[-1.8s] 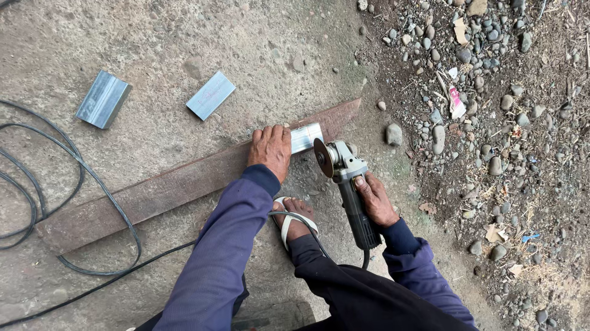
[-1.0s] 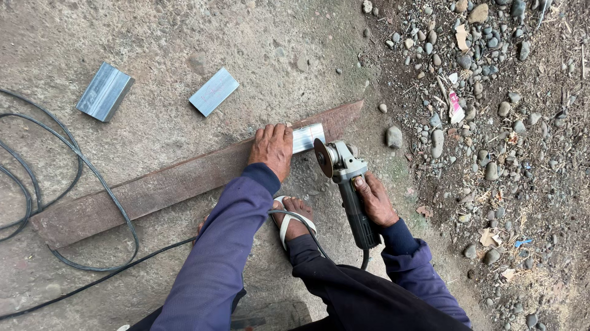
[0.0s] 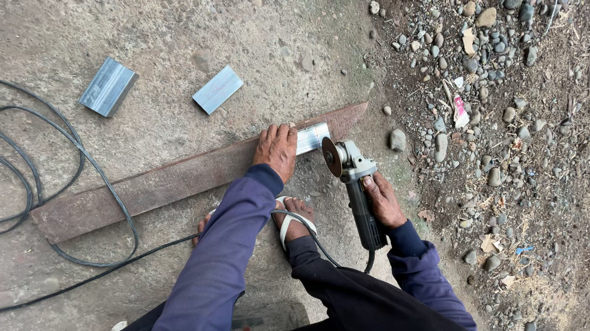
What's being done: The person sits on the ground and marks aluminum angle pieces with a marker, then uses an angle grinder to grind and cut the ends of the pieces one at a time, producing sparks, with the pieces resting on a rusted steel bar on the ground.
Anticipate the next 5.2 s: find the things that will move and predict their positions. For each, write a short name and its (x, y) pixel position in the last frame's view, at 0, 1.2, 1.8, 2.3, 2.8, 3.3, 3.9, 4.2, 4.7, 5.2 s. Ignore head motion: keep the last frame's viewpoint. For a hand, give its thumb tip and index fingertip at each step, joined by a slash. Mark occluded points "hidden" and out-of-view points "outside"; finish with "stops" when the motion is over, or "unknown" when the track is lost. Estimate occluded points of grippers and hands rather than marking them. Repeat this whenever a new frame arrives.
corded angle grinder: (357, 188) (355, 189) (356, 189) (356, 188) (355, 186) (354, 183) (355, 179) (354, 177) stops
right hand: (360, 170)/(352, 162) (359, 172)/(351, 168) (357, 172)/(352, 163) (358, 171)/(352, 163) (358, 168)/(351, 164) (357, 165)/(352, 159) (358, 161)/(351, 157) (357, 159)/(350, 153) stops

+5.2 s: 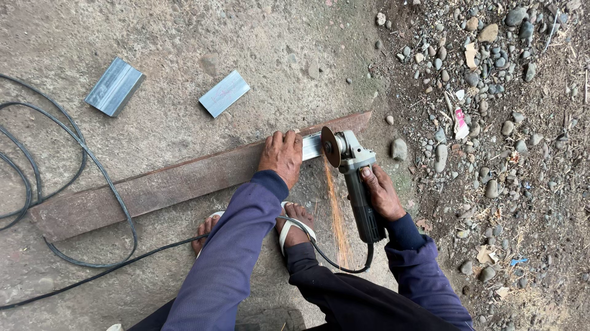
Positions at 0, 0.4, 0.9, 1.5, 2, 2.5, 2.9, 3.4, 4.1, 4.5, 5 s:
right hand: (361, 164)/(351, 161) (360, 159)/(351, 155) (361, 155)/(352, 148) (361, 152)/(352, 146) (364, 163)/(354, 160) (366, 172)/(357, 168) (361, 159)/(355, 153) (360, 157)/(355, 149) (362, 169)/(356, 163) (360, 158)/(352, 150) (360, 152)/(354, 144)

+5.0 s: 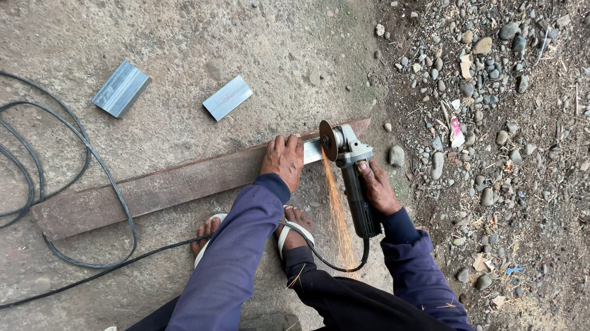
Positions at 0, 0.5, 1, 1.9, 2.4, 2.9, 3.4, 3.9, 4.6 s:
corded angle grinder: (351, 175) (351, 174) (352, 176) (353, 183) (354, 187) (354, 189) (355, 192) stops
right hand: (358, 158)/(353, 151) (357, 157)/(351, 152) (358, 161)/(353, 151) (360, 168)/(355, 160) (361, 172)/(353, 170) (363, 175)/(355, 168) (362, 177)/(357, 175) stops

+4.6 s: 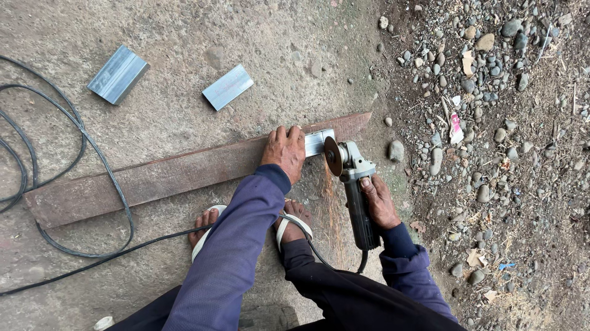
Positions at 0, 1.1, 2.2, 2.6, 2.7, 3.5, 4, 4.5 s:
right hand: (362, 175)/(353, 171) (360, 175)/(353, 169) (357, 173)/(354, 169) (357, 174)/(352, 170) (357, 174)/(353, 170) (356, 168)/(352, 160) (357, 164)/(352, 155) (356, 163)/(353, 154)

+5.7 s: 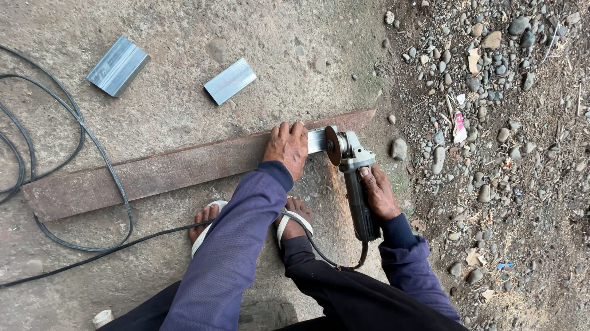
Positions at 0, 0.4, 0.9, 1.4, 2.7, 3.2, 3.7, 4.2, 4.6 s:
corded angle grinder: (354, 179) (354, 180) (354, 178) (353, 177) (354, 175) (385, 194) (358, 201) (360, 194) (359, 193)
left hand: (297, 154)/(303, 123) (298, 156)/(302, 124) (297, 153)/(302, 122) (298, 153)/(303, 123) (297, 153)/(302, 124) (307, 158)/(306, 130) (301, 144)/(307, 119) (298, 138)/(298, 133) (297, 140)/(299, 130)
right hand: (360, 163)/(355, 155) (361, 165)/(354, 160) (360, 161)/(355, 156) (360, 160)/(353, 159) (360, 158)/(356, 155) (401, 185)/(384, 178) (370, 188)/(358, 184) (369, 180)/(356, 174) (368, 180)/(356, 175)

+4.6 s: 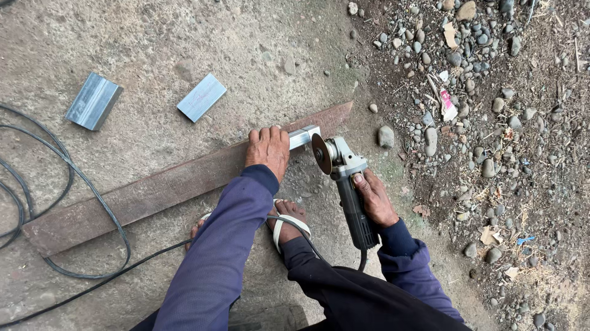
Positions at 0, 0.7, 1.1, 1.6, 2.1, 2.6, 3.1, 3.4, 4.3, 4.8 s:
corded angle grinder: (348, 187) (347, 187) (347, 185) (349, 184) (350, 182) (350, 178) (350, 173) (349, 171) stops
right hand: (354, 172)/(344, 168) (354, 172)/(344, 169) (354, 171)/(346, 165) (354, 171)/(347, 166) (358, 170)/(350, 168) (359, 167)/(349, 164) (359, 162)/(349, 157) (358, 159)/(349, 156) (357, 150)/(347, 146) (357, 156)/(348, 153)

